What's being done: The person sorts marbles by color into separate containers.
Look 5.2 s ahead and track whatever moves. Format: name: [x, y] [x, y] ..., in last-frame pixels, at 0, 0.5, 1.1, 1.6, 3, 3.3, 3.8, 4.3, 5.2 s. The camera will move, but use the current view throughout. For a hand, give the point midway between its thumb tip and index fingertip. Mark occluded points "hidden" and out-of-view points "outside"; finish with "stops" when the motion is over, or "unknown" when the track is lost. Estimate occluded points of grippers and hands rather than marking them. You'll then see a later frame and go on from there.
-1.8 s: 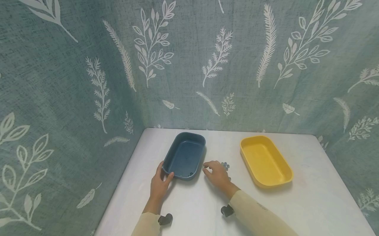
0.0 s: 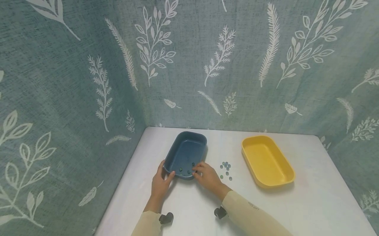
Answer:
green glass marble: [221, 176] [221, 176] [221, 176] [222, 175] [220, 171] [216, 169] [209, 168] [201, 168] [192, 172]
right hand: [188, 171] [195, 167] [217, 165] [216, 174] [214, 171] [211, 170] [204, 168] [195, 167] [188, 171]

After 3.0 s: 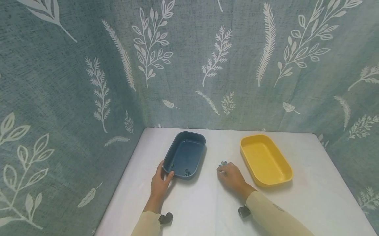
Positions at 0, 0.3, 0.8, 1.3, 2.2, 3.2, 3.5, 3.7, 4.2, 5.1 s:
green glass marble: [219, 170] [214, 169] [207, 167] [199, 168] [191, 172] hidden hidden hidden hidden hidden
right hand: [213, 171] [210, 170] [202, 168] [193, 167] [186, 171] [196, 167] [211, 161] [215, 159] stops

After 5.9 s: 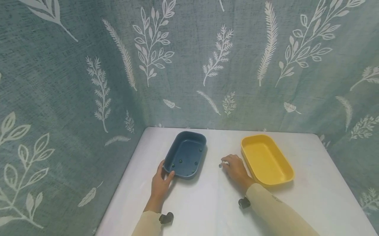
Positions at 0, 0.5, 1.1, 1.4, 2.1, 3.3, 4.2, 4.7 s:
green glass marble: [222, 161] [214, 162] [205, 163] [201, 165] [193, 168] hidden hidden hidden
right hand: [216, 161] [209, 162] [200, 164] [195, 164] [188, 167] [186, 172] [202, 169] [230, 163]

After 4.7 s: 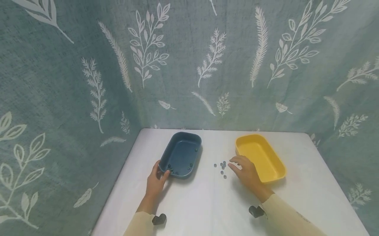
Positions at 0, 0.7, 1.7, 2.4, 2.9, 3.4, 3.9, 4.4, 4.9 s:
left hand: [160, 165] [160, 162] [187, 162] [210, 169] [212, 167] [211, 163] [211, 163] [212, 163] [217, 161]
right hand: [224, 162] [269, 169] [278, 171] stops

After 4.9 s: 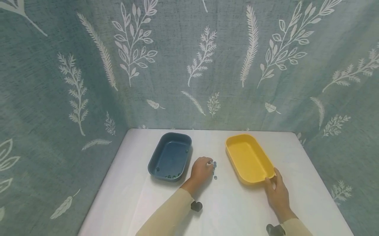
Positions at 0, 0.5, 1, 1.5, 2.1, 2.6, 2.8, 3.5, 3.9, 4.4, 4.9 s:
blue glass marble: [211, 163] [223, 165] [233, 169] [241, 170] [242, 172] [257, 160] stops
left hand: [208, 162] [218, 164] [228, 167] [235, 170] [237, 171] [237, 172] [235, 172] [217, 171] [211, 169] stops

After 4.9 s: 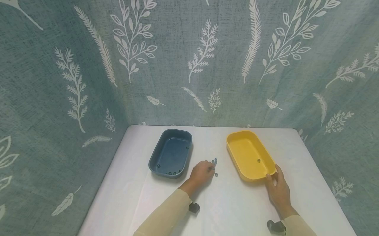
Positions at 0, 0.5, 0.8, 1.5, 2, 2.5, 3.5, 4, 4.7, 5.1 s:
blue glass marble: [213, 168] [214, 167] [220, 167] [232, 168] [239, 168] [243, 168] [260, 166] stops
left hand: [209, 167] [211, 168] [217, 168] [228, 167] [234, 168] [237, 168] [236, 167] [225, 165] [211, 168] [215, 175]

